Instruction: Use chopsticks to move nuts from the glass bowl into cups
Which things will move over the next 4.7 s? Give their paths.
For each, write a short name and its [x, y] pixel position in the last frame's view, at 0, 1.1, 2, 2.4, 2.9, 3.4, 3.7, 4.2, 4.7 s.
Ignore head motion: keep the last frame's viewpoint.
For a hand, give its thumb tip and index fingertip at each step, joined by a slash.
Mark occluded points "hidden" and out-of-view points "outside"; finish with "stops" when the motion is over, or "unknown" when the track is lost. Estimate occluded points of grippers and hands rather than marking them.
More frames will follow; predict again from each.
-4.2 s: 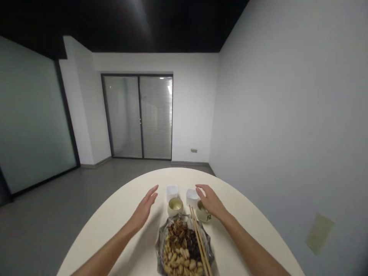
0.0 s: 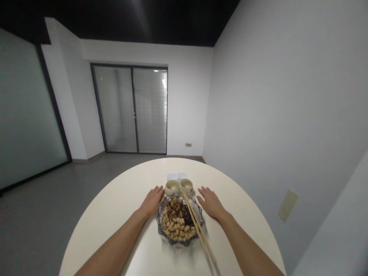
pair of wooden chopsticks: [197, 222] [196, 226] [201, 208] [196, 196] [196, 198] [199, 193] [200, 193] [195, 190] [200, 194]
left hand: [165, 199]/[167, 189] [164, 200]/[166, 190] [179, 198]/[184, 196] [174, 193]/[178, 188] [178, 196]/[181, 194] [157, 184]/[159, 182] [157, 192]/[156, 186] [159, 195]/[159, 191] [160, 197]/[160, 191]
right hand: [198, 197]/[198, 190] [193, 215]/[186, 218] [189, 207]/[184, 207] [191, 199]/[188, 196] [188, 200]/[187, 198] [198, 190]/[195, 191] [200, 188]/[196, 190] [189, 186]/[191, 190] [198, 187]/[196, 192]

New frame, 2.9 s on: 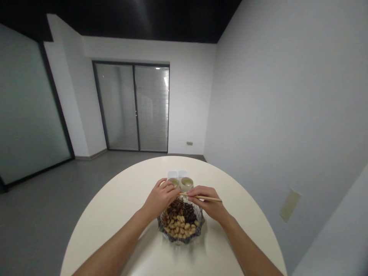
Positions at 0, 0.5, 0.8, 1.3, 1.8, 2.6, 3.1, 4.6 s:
pair of wooden chopsticks: [197, 196] [200, 192] [201, 192] [196, 189] [200, 193] [192, 180] [192, 183] [201, 197]
left hand: [178, 195]/[182, 193] [158, 182]/[160, 181] [158, 190]/[157, 184] [160, 193]/[160, 189] [161, 195]/[161, 189] [163, 185]/[163, 180] [162, 187]/[162, 181] [163, 195]/[163, 188]
right hand: [189, 199]/[188, 196] [199, 189]/[196, 190] [201, 187]/[197, 189] [190, 185]/[192, 189] [199, 186]/[197, 191] [191, 170]/[189, 177] [191, 174]/[189, 181] [196, 194]/[197, 195]

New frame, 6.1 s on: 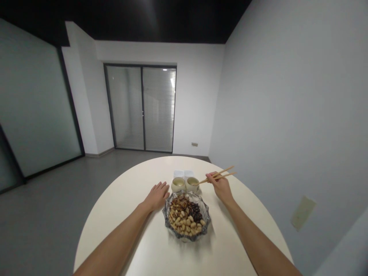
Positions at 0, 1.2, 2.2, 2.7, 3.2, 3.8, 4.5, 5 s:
pair of wooden chopsticks: [213, 178] [215, 183] [219, 180] [208, 192] [206, 194] [212, 187] [220, 183] [223, 181]
left hand: [168, 193]/[169, 186] [172, 188]/[173, 179] [170, 190]/[175, 181] [167, 194]/[173, 186] [170, 196]/[175, 188] stops
right hand: [207, 174]/[207, 178] [208, 180]/[206, 182] [213, 176]/[210, 179] [200, 191]/[200, 194] [198, 193]/[199, 195] [207, 183]/[206, 185] [214, 178]/[214, 181] [217, 177]/[216, 180]

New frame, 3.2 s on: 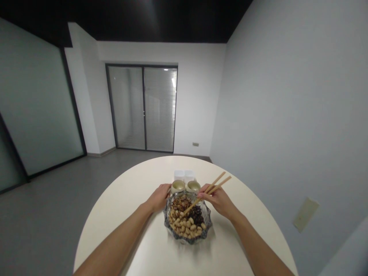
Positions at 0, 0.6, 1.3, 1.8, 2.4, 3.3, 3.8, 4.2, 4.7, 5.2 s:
pair of wooden chopsticks: [206, 194] [212, 187] [220, 183] [224, 181] [215, 187] [211, 189] [211, 189] [211, 192] [216, 189] [216, 188]
right hand: [198, 194]/[199, 196] [207, 183]/[206, 185] [215, 179]/[214, 181] [217, 177]/[216, 180] [209, 182]/[209, 185] [206, 184]/[205, 187] [206, 184]/[205, 186] [204, 190]/[206, 191] [211, 184]/[212, 186] [210, 186]/[210, 188]

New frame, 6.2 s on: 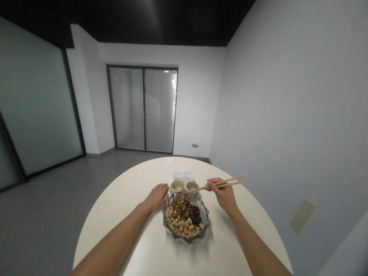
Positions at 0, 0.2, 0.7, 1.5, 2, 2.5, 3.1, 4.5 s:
pair of wooden chopsticks: [214, 186] [211, 187] [206, 187] [213, 189] [213, 189] [211, 187] [205, 188] [216, 190]
right hand: [207, 182]/[207, 182] [203, 182]/[203, 183] [199, 184]/[198, 185] [208, 185]/[209, 187] [208, 185]/[208, 187] [203, 182]/[203, 182] [198, 185]/[197, 186] [211, 186]/[209, 187]

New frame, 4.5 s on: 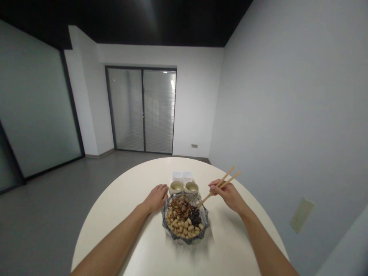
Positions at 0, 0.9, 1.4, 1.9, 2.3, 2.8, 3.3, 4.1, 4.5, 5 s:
pair of wooden chopsticks: [216, 189] [208, 186] [214, 183] [214, 188] [212, 189] [212, 190] [211, 191] [206, 187] [220, 182] [214, 189]
right hand: [211, 186]/[209, 187] [201, 182]/[199, 183] [207, 180]/[206, 181] [210, 183]/[210, 186] [207, 185]/[207, 187] [206, 186]/[207, 188] [206, 186]/[206, 187] [199, 183]/[198, 184] [212, 178]/[210, 180] [208, 185]/[206, 186]

